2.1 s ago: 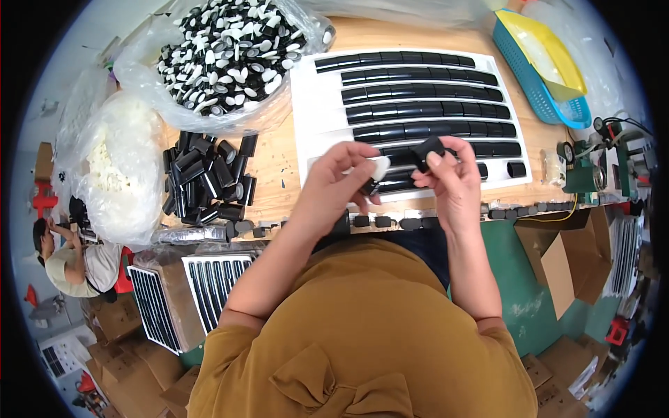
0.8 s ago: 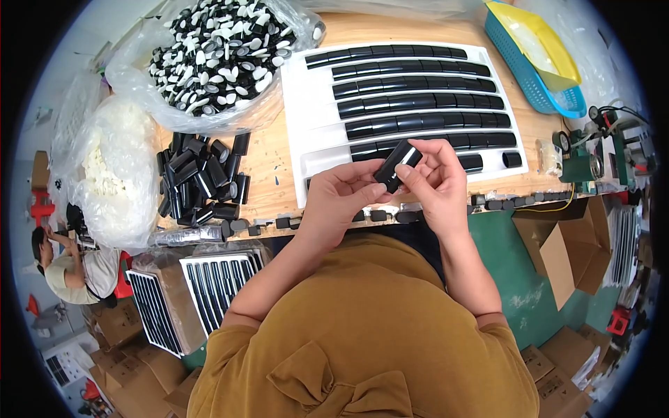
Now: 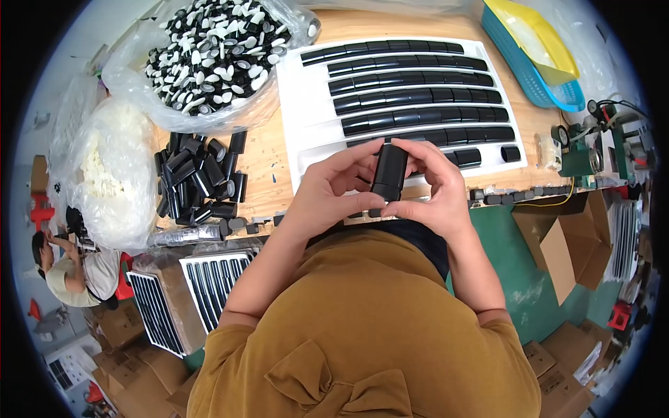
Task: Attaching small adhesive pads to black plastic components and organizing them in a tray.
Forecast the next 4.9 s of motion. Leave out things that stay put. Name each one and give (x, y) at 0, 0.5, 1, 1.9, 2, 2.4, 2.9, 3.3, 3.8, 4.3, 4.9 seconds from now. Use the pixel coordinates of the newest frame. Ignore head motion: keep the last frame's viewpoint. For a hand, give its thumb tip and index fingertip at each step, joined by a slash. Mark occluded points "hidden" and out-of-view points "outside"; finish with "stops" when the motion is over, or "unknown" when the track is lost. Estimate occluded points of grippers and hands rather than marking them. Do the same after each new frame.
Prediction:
black oval plastic tube: (391, 169) (393, 182) (395, 161) (388, 178) (386, 181) (354, 220) (354, 205) (481, 136) (496, 157) stops
black oval plastic tube: (510, 155) (510, 155) (510, 155) (510, 155) (510, 155) (510, 155) (510, 155) (510, 155) (510, 155) (520, 152) (532, 152)
black cap with white insert: (386, 192) (389, 206) (382, 183) (364, 181) (362, 182) hidden hidden hidden hidden hidden hidden
black cap with white insert: hidden hidden hidden hidden hidden hidden hidden hidden (225, 76) (315, 124) (348, 142)
left hand: (380, 194)/(380, 142) (384, 222)/(384, 161) (383, 195)/(382, 154) (362, 189)/(369, 167) (361, 187)/(369, 168) (316, 135)/(372, 138) (327, 134)/(354, 122) (256, 90)/(253, 78) (228, 76)/(230, 77) (319, 128)/(323, 115) (343, 153)/(344, 133)
right hand: (383, 212)/(393, 143) (387, 236)/(396, 151) (380, 203)/(403, 137) (397, 187)/(394, 165) (397, 186)/(391, 165) (367, 225)/(354, 213) (362, 219)/(351, 203) (489, 145)/(493, 137) (501, 156)/(506, 155) (527, 155)/(530, 158) (524, 146)/(531, 134)

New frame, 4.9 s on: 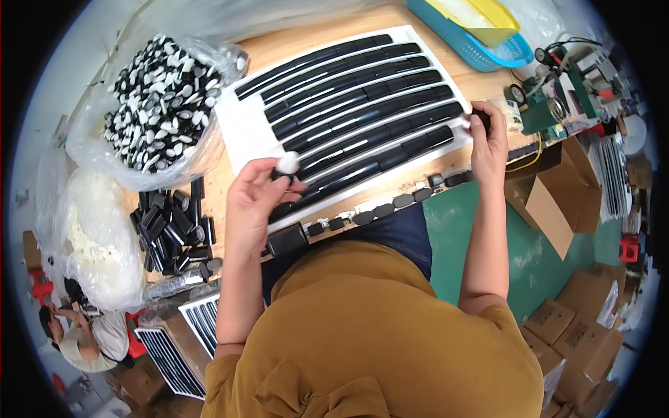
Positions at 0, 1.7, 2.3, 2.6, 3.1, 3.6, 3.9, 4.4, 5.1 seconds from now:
black oval plastic tube: (480, 121) (312, 240) (371, 141) (467, 130) (460, 130) (455, 133) stops
black oval plastic tube: (307, 167) (307, 167) (307, 167) (307, 167) (307, 167) (307, 167) (307, 173) (324, 138) (311, 178)
black cap with white insert: hidden hidden hidden hidden hidden hidden hidden (181, 152) (274, 193)
left hand: (283, 180)/(280, 159) (249, 169)/(315, 149) (228, 155)/(254, 137) (213, 165)/(230, 155) (196, 185)/(213, 175) (205, 178)/(211, 171) (181, 152)/(178, 153) (190, 151)/(172, 153) (271, 209)/(270, 185)
right hand: (472, 116)/(476, 103) (328, 239)/(316, 229) (386, 152)/(380, 136) (475, 124)/(482, 127) (469, 129)/(478, 120) (319, 173)/(307, 153) (318, 173)/(312, 161) (331, 145)/(338, 132) (317, 180)/(310, 170)

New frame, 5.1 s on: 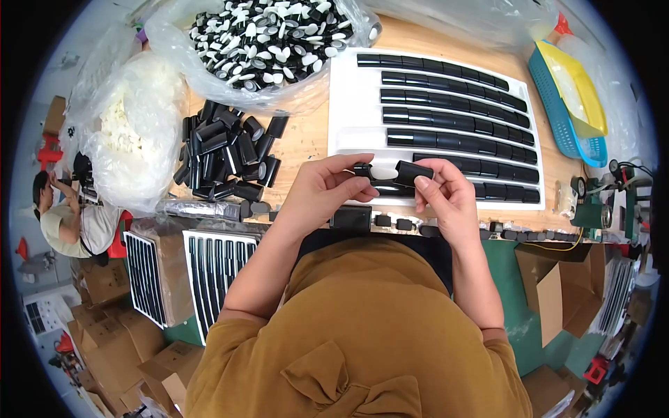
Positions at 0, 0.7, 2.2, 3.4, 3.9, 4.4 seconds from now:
black oval plastic tube: (415, 175) (403, 194) (369, 227) (356, 162) stops
black oval plastic tube: (426, 160) (426, 160) (426, 160) (427, 163) (434, 157) (440, 159)
black cap with white insert: (374, 170) (376, 191) hidden hidden hidden hidden
left hand: (366, 184)/(372, 161) (376, 202)/(384, 183) (320, 144)/(383, 141) (313, 71)/(312, 61) (308, 80)/(310, 71) (315, 80)/(317, 74)
right hand: (419, 179)/(415, 167) (407, 200)/(403, 185) (372, 234)/(363, 220) (430, 173)/(432, 151) (432, 164)/(440, 153) (440, 167)/(442, 152)

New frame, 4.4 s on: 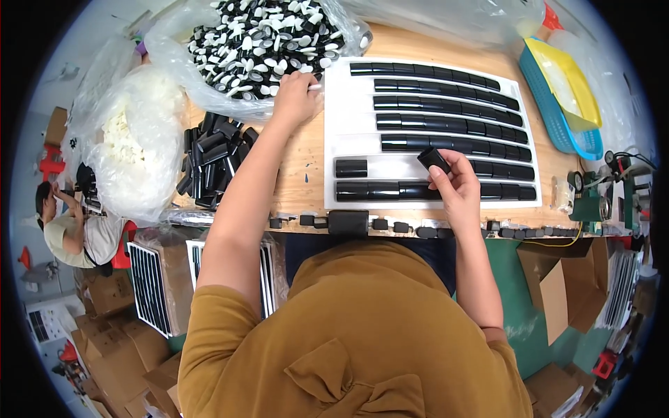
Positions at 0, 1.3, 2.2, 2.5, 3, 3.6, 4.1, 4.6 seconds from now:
black oval plastic tube: (434, 161) (395, 194) (374, 213) (389, 167) stops
black cap with white insert: hidden hidden hidden hidden hidden (269, 77) (339, 121) (357, 159)
left hand: (312, 89)/(314, 83) (370, 181)/(374, 168) (320, 141)/(364, 131) (266, 132)/(296, 120) (262, 100)/(264, 97) (270, 78)/(270, 73) (337, 115)/(342, 106) (361, 173)/(366, 156)
right hand: (434, 169)/(436, 154) (396, 197)/(392, 189) (377, 218)/(372, 205) (392, 169)/(402, 158) (429, 161)/(438, 153) (449, 175)/(453, 158) (442, 169)/(459, 160) (446, 170)/(447, 156)

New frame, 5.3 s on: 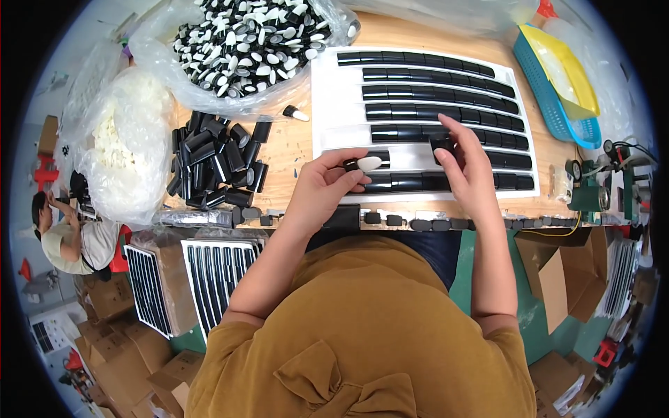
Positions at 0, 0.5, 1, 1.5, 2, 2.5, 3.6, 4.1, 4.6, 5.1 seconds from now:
black oval plastic tube: (442, 147) (404, 177) (403, 188) (398, 189) (371, 219) (375, 208) (406, 156) stops
black oval plastic tube: (458, 159) (458, 159) (458, 159) (458, 159) (458, 159) (458, 159) (458, 157) (449, 158) (422, 176) (414, 184)
black cap with white insert: (363, 164) (377, 177) (376, 187) (372, 188) hidden hidden hidden hidden hidden hidden
black cap with white insert: (296, 113) (296, 113) (296, 113) (296, 113) (296, 113) (296, 113) (331, 134) (379, 153) (391, 178) (387, 185)
left hand: (362, 176)/(363, 155) (375, 189)/(376, 165) (379, 198)/(379, 176) (375, 198)/(376, 178) (333, 139)/(382, 140) (354, 147)/(379, 142) (329, 139)/(330, 123) (367, 161)/(370, 145) (382, 190)/(385, 169) (389, 196)/(392, 175)
right hand: (440, 153)/(441, 131) (410, 182)/(408, 162) (407, 196)/(405, 175) (401, 196)/(399, 175) (375, 226)/(371, 218) (374, 218)/(374, 205) (455, 159)/(482, 150) (449, 160)/(457, 148) (424, 181)/(423, 165) (414, 190)/(412, 173)

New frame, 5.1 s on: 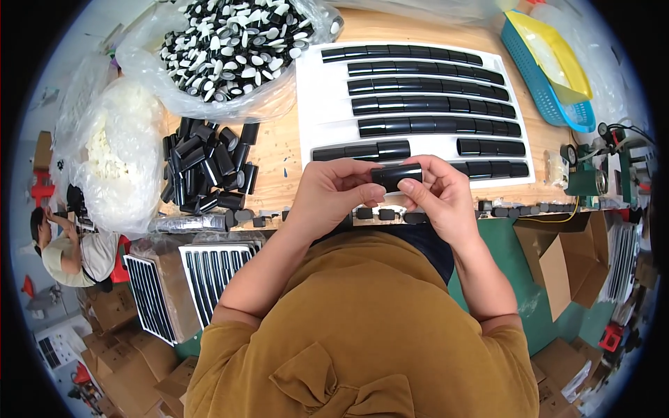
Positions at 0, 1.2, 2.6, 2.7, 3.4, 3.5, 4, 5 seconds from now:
black oval plastic tube: (401, 177) (416, 152) (425, 147) stops
black oval plastic tube: (469, 147) (469, 147) (469, 147) (469, 147) (418, 165) (414, 166) (408, 181) (366, 223)
black cap with white insert: hidden hidden (345, 133) (348, 134) (385, 166) (385, 170) (381, 181) hidden
left hand: (378, 190)/(380, 168) (267, 86)/(268, 80) (341, 137)/(343, 126) (344, 139)/(345, 128) (377, 175)/(381, 155) (380, 180)/(383, 158) (380, 191)/(385, 170) (324, 138)/(372, 137)
right hand: (403, 182)/(401, 166) (413, 163)/(417, 149) (471, 146)/(490, 140) (468, 147)/(489, 139) (421, 169)/(419, 154) (420, 170)/(418, 155) (414, 187)/(411, 169) (373, 228)/(369, 218)

